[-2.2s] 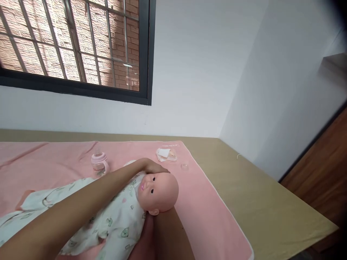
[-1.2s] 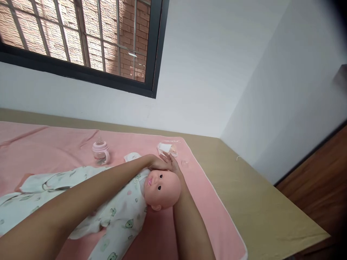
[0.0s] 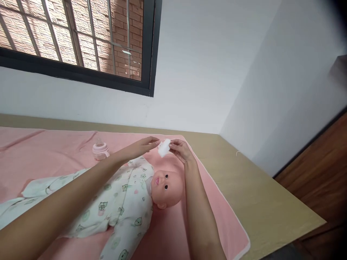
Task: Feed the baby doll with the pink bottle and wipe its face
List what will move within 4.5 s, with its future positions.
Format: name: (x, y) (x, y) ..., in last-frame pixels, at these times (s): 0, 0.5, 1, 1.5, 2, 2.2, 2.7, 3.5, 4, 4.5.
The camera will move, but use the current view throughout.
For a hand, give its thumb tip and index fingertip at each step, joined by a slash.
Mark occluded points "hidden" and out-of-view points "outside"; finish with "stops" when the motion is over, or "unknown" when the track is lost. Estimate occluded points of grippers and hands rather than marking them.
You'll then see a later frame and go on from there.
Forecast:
white wipe: (164, 148) (150, 161) (143, 158) (137, 157) (143, 183) (146, 184) (150, 186) (148, 180) (150, 177) (153, 174)
left hand: (161, 141)/(161, 142) (143, 164)/(146, 159) (141, 164)/(144, 163) (136, 153)/(137, 153) (149, 179)/(143, 181) (150, 180)/(147, 183) (150, 183)/(149, 188) (149, 175)/(153, 177) (150, 174)/(154, 176) (149, 172)/(156, 177)
right hand: (170, 146)/(171, 144) (151, 152)/(146, 151) (145, 146)/(143, 140) (142, 153)/(144, 136) (170, 150)/(171, 146) (168, 157)/(168, 155) stops

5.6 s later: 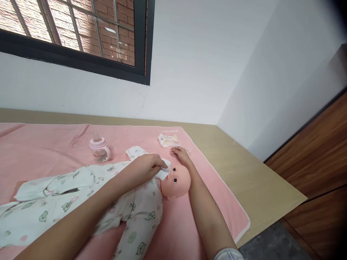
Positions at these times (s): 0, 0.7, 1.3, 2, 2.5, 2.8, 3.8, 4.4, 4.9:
left hand: (158, 166)/(167, 171) (157, 167)/(163, 171) (158, 176)/(160, 181) (158, 173)/(160, 174) (159, 169)/(162, 170) (159, 168)/(163, 170) (164, 169)/(168, 172) (159, 171)/(163, 175) (159, 174)/(163, 175)

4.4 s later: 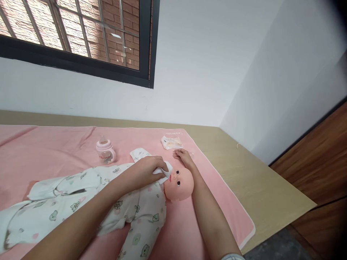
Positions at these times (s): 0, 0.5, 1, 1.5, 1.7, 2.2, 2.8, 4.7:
white wipe: (166, 172) (166, 173) (166, 168) (170, 171) (170, 170) (155, 156) (145, 152) (172, 141)
left hand: (163, 173)/(166, 177) (163, 176)/(167, 177) (162, 170)/(166, 173) (164, 170)/(172, 176) (164, 169)/(171, 175) (145, 156)/(152, 160) (129, 146)/(135, 139) unknown
right hand: (176, 152)/(175, 151) (176, 152)/(175, 151) (177, 152)/(175, 151) (176, 152)/(175, 151) (176, 152)/(175, 151) (176, 142)/(175, 145) (154, 154)/(149, 155) (190, 156)/(195, 148)

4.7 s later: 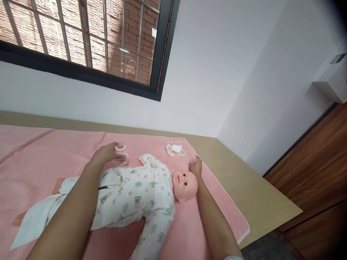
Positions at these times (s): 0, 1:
clear bottle cap: (193, 160) (185, 147)
right hand: (192, 163)/(196, 156) (179, 155)/(183, 137)

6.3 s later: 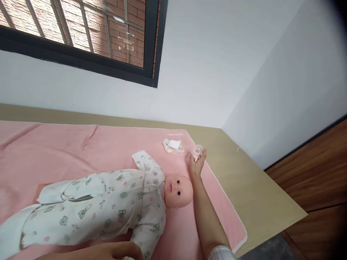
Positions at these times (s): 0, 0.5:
pink baby bottle: (195, 156) (194, 149)
clear bottle cap: (198, 150) (201, 139)
right hand: (192, 155)/(205, 148) (191, 147)/(214, 138)

